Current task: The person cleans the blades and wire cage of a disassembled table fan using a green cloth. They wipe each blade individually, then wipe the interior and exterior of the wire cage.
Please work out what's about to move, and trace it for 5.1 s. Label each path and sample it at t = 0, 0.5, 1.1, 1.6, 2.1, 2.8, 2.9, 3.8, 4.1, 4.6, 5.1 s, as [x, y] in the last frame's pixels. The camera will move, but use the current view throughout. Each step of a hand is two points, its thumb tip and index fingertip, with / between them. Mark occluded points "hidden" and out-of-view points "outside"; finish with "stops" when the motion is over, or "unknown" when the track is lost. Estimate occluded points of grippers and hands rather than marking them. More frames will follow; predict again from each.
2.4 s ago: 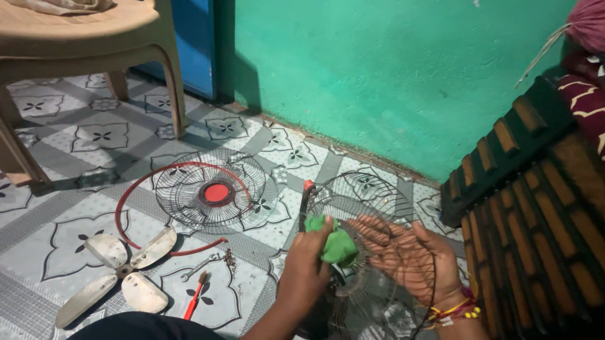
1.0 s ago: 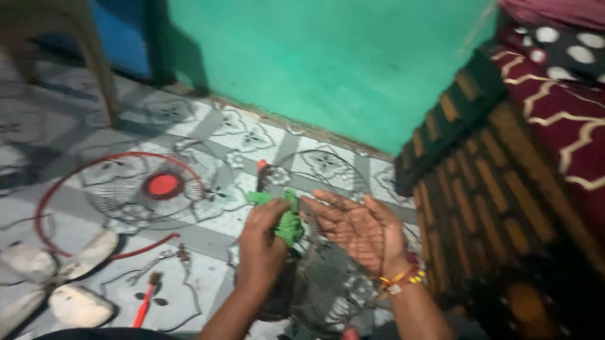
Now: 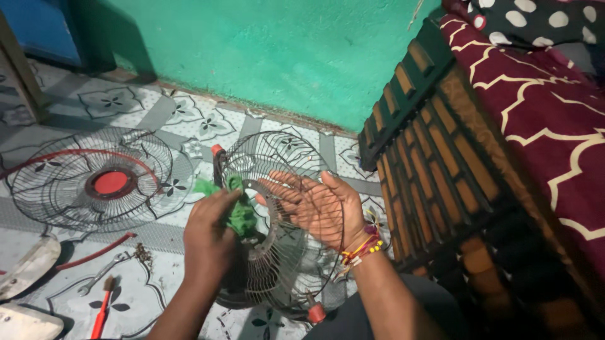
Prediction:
green cloth: [237, 213] [238, 224] [231, 222] [234, 218] [250, 220] [248, 224] [247, 226] [257, 242] [232, 235] [258, 251] [261, 247]
left hand: [224, 232]/[238, 193] [228, 236]/[227, 206] [220, 234]/[224, 205] [221, 232]/[225, 197] [242, 236]/[257, 197] [246, 252]/[264, 205] [252, 261]/[268, 214] [244, 264]/[265, 230] [222, 227]/[228, 217] [256, 249]/[250, 244] [266, 241]/[273, 242]

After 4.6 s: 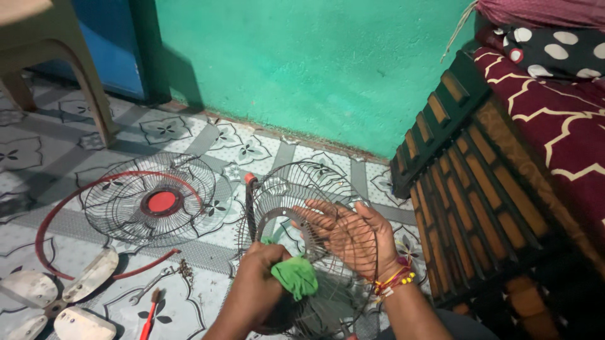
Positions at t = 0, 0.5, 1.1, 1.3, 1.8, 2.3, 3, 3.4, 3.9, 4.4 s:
green cloth: [294, 276] [296, 271] [254, 260] [295, 248] [293, 251] [280, 245] [277, 244] [272, 240] [269, 258] [269, 271]
left hand: [292, 274]/[286, 268] [301, 266]/[308, 267] [239, 243]/[227, 228] [303, 259]/[289, 229] [284, 266]/[288, 246] [289, 282]/[292, 253] [296, 279]/[305, 252] [295, 270]/[300, 250] [242, 233]/[243, 228] [292, 256]/[287, 247]

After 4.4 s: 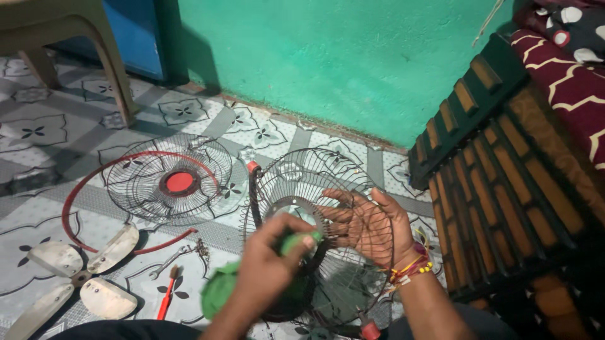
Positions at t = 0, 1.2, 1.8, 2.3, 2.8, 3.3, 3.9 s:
green cloth: [288, 257] [234, 295] [241, 298] [243, 300] [239, 301] [214, 280] [212, 240]
black wire fan cage with open centre ring and stand: [319, 236] [319, 238] [319, 237] [310, 233] [310, 236] [301, 242] [297, 250]
left hand: [312, 244]/[307, 235] [315, 276]/[308, 266] [323, 278]/[311, 269] [324, 276]/[302, 268] [324, 271]/[307, 263] [198, 217]/[199, 213] [211, 234]/[200, 194]
right hand: [376, 188]/[324, 193] [377, 191]/[327, 189] [375, 185]/[328, 186] [357, 191]/[361, 169] [346, 194]/[356, 172] [349, 196]/[351, 186] [346, 202]/[353, 187]

